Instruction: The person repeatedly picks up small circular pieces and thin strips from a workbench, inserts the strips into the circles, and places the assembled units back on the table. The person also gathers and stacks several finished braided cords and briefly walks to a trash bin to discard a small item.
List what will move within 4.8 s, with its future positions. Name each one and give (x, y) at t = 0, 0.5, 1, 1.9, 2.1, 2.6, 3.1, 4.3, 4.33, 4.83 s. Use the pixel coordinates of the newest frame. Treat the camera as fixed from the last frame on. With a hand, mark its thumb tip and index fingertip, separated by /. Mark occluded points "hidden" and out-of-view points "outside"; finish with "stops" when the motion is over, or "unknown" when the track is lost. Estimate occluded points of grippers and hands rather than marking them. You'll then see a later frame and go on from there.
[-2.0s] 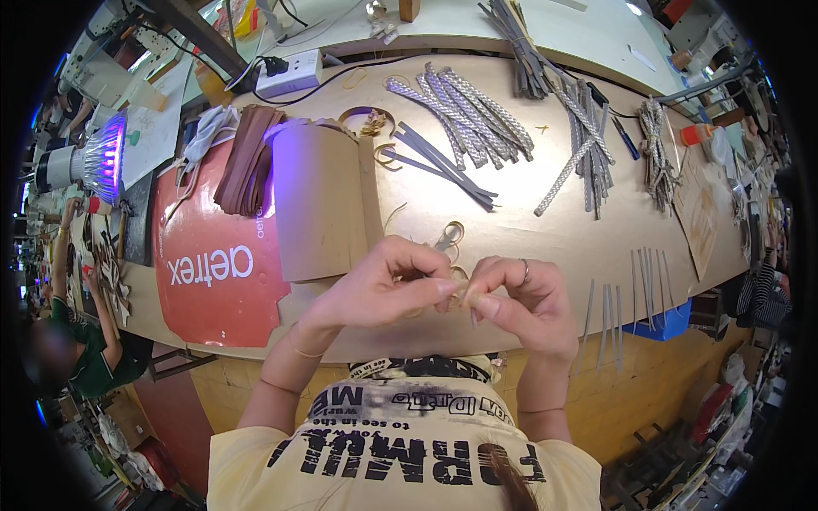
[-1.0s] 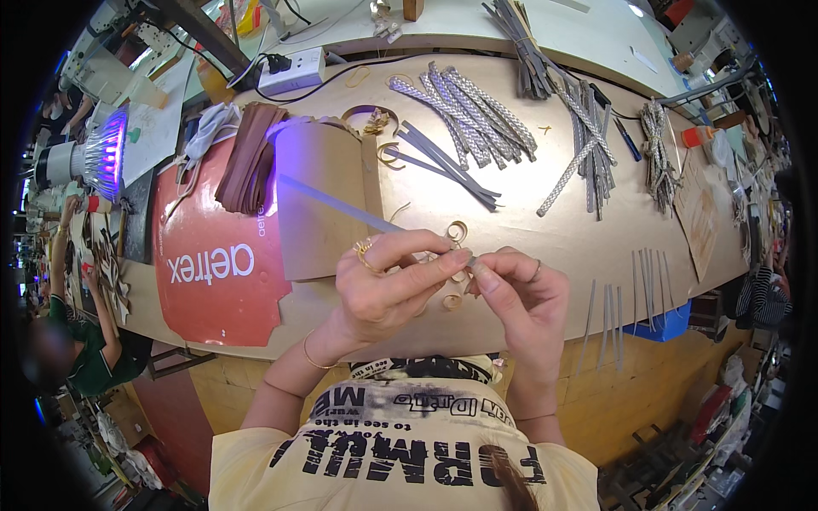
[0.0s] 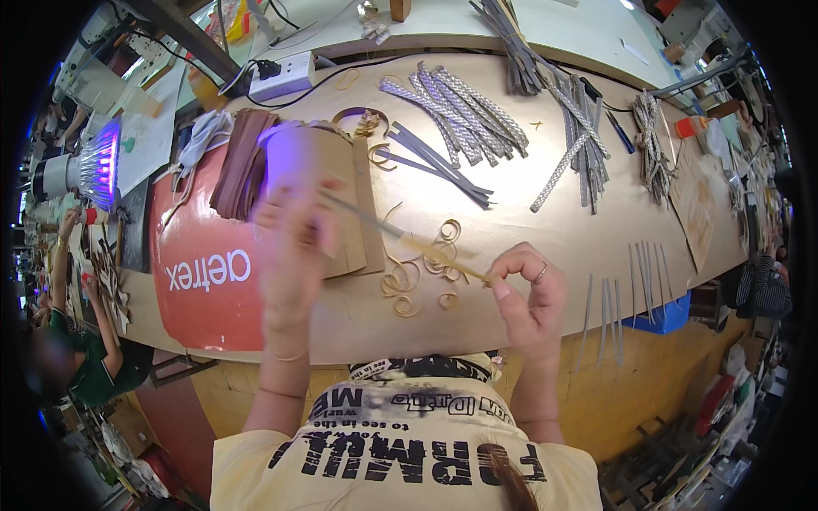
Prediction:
thin gray strip: (381, 226) (452, 268) (513, 305) (670, 272) stops
thin gray strip: hidden hidden hidden hidden hidden (447, 169) (457, 212) (442, 239) (442, 239) (444, 233)
left hand: (299, 192)/(314, 181) (106, 267)/(108, 236) (473, 409)/(478, 332) (432, 291)/(425, 268) (440, 299)/(440, 275) (406, 273)/(410, 261) (449, 254)/(455, 233) (424, 249)/(436, 229) (423, 249)/(436, 229) (427, 245)/(438, 222)
right hand: (489, 282)/(490, 278) (463, 269)/(477, 272) (491, 321)/(503, 281) (663, 253)/(667, 270) (670, 252)/(692, 261) (483, 214)/(498, 203) (468, 247)/(462, 242) (449, 253)/(450, 247) (449, 254)/(451, 249) (450, 249)/(449, 239)

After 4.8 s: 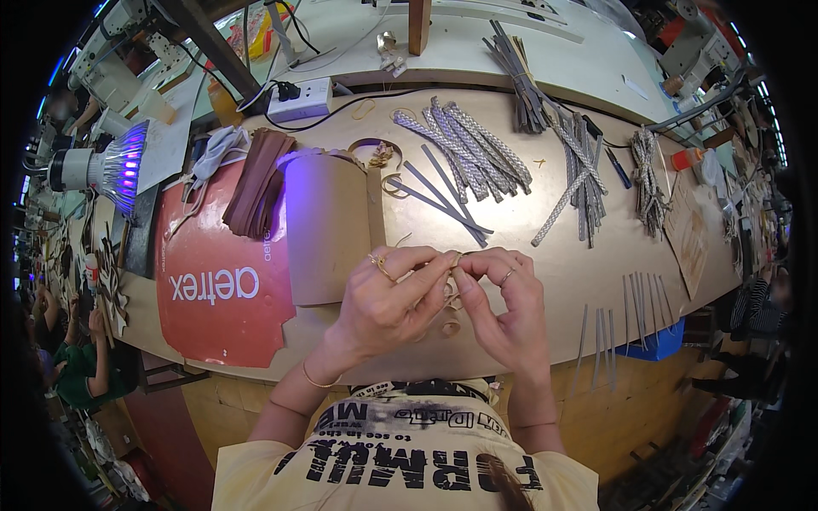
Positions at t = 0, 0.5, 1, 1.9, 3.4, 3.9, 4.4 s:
thin gray strip: (455, 264) (457, 267) (460, 273) (459, 270) (695, 315) (667, 295) (674, 299)
tan backing paper strip: hidden hidden hidden hidden (358, 226) (372, 243) (419, 301)
left hand: (438, 275)/(451, 255) (443, 278)/(452, 260) (440, 282)/(455, 262) (441, 282)/(454, 262) (320, 209)/(334, 203) (330, 224)/(345, 224) (416, 296)/(408, 301)
right hand: (459, 280)/(459, 270) (461, 282)/(461, 275) (465, 290)/(464, 279) (463, 284)/(464, 280) (699, 313)/(702, 299) (660, 276)/(680, 276) (623, 235)/(633, 222)

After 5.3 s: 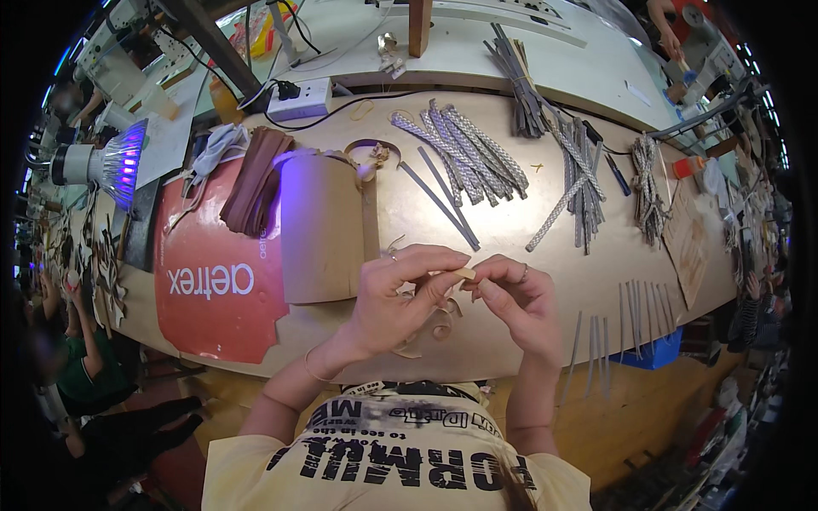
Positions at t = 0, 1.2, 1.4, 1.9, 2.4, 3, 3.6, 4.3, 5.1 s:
thin gray strip: (460, 273) (461, 296) (439, 275) (451, 299) (676, 368) (626, 319) stops
tan backing paper strip: (465, 273) (464, 281) (424, 260) (395, 257) (350, 225) (362, 261) (394, 300) hidden hidden
left hand: (453, 278)/(464, 256) (453, 289)/(461, 274) (417, 246)/(438, 258) (360, 218)/(381, 224) (313, 206)/(329, 204) (346, 237)/(359, 246) (376, 271)/(386, 284) (418, 307)/(427, 297) (435, 282)/(442, 269)
right hand: (480, 285)/(469, 277) (471, 299)/(473, 290) (480, 314)/(491, 290) (503, 343)/(505, 335) (661, 373)/(666, 351) (603, 290)/(616, 295) (627, 299)/(639, 322) (479, 244)/(483, 238) (477, 245)/(479, 242)

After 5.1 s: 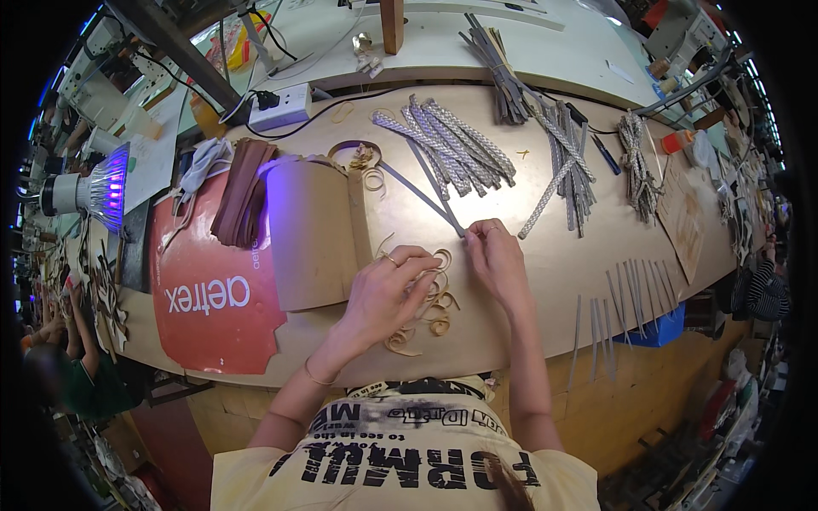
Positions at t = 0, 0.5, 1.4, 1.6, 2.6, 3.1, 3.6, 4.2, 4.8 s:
thin gray strip: (436, 188) (442, 196) (454, 270) (451, 274) (452, 256) (451, 258) (440, 273) (441, 288) (454, 311)
tan backing paper strip: hidden hidden hidden hidden hidden hidden (432, 252) (424, 280) (437, 281)
left hand: (428, 278)/(435, 264) (430, 276)/(437, 256) (432, 290)/(448, 257) (431, 292)/(448, 258) (437, 277)/(441, 257) (432, 274)/(438, 254) (416, 252)/(418, 242) (410, 264)/(428, 271) (414, 274)/(441, 266)
right hand: (469, 237)/(471, 234) (472, 237)/(466, 235) (466, 285)/(460, 276) (467, 284)/(462, 278) (458, 277)/(459, 264) (450, 279)/(452, 264) (452, 290)/(458, 270) (446, 296)/(443, 271) (458, 324)/(456, 295)

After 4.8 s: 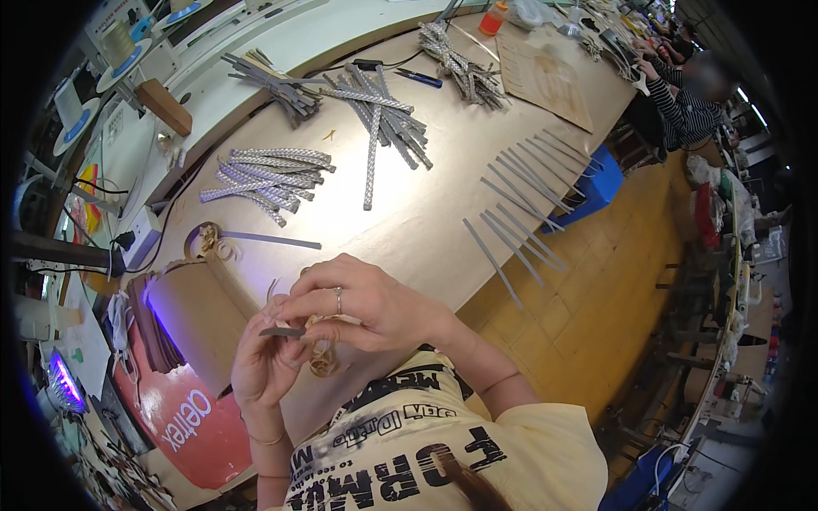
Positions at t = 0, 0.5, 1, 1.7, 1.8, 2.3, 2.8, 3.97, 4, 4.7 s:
thin gray strip: (286, 332) (296, 311) (612, 143) (569, 120) (571, 121) (435, 198) stops
thin gray strip: (271, 239) (271, 239) (271, 239) (271, 239) (271, 239) (271, 239) (271, 239) hidden hidden (286, 232)
pile of tan paper curls: (322, 351) (322, 351) (322, 351) (322, 351) (322, 351) (322, 351) (320, 324) (296, 350) stops
small clump of tan paper curls: (215, 241) (215, 241) (215, 241) (215, 241) (215, 241) (215, 241) (215, 241) (233, 247) (240, 252) hidden
tan backing paper strip: (298, 305) (313, 298) (244, 285) (273, 327) (275, 324) hidden hidden hidden hidden hidden
left hand: (267, 314)/(289, 292) (270, 306)/(291, 292) (224, 301)/(231, 292) (240, 322)/(252, 325) (244, 318)/(256, 321) (298, 326)/(293, 328) (316, 340)/(299, 320) (266, 355)/(257, 352) (266, 355)/(257, 352) (290, 338)/(282, 333)
right hand: (309, 338)/(282, 317) (301, 349)/(300, 334) (648, 148)/(637, 144) (556, 134)/(574, 141) (558, 136)/(581, 144) (524, 134)/(538, 126) (353, 373)/(332, 287) (225, 244)/(230, 241) (225, 243)/(230, 244) (259, 238)/(260, 211)

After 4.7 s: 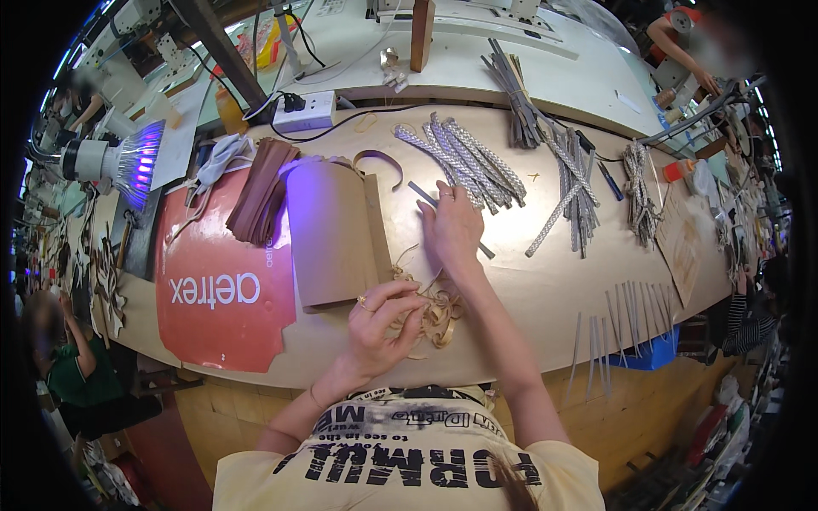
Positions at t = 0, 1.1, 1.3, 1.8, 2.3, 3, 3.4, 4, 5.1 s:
thin gray strip: (451, 218) (411, 250) (415, 232) (411, 234) (408, 235) (413, 242) (412, 243) (412, 242) (388, 251)
left hand: (416, 309)/(417, 301) (390, 268)/(393, 250) (398, 272)/(401, 252) (398, 275)/(403, 257) (400, 278)/(403, 257) (401, 271)/(406, 256) (397, 273)/(404, 253) (403, 277)/(410, 260) (378, 259)/(388, 256)
right hand: (424, 204)/(440, 185) (411, 279)/(414, 262) (411, 277)/(411, 262) (414, 279)/(414, 266) (414, 279)/(414, 266) (418, 275)/(419, 261) (414, 275)/(415, 263) (415, 277)/(420, 266) (421, 302)/(428, 278)

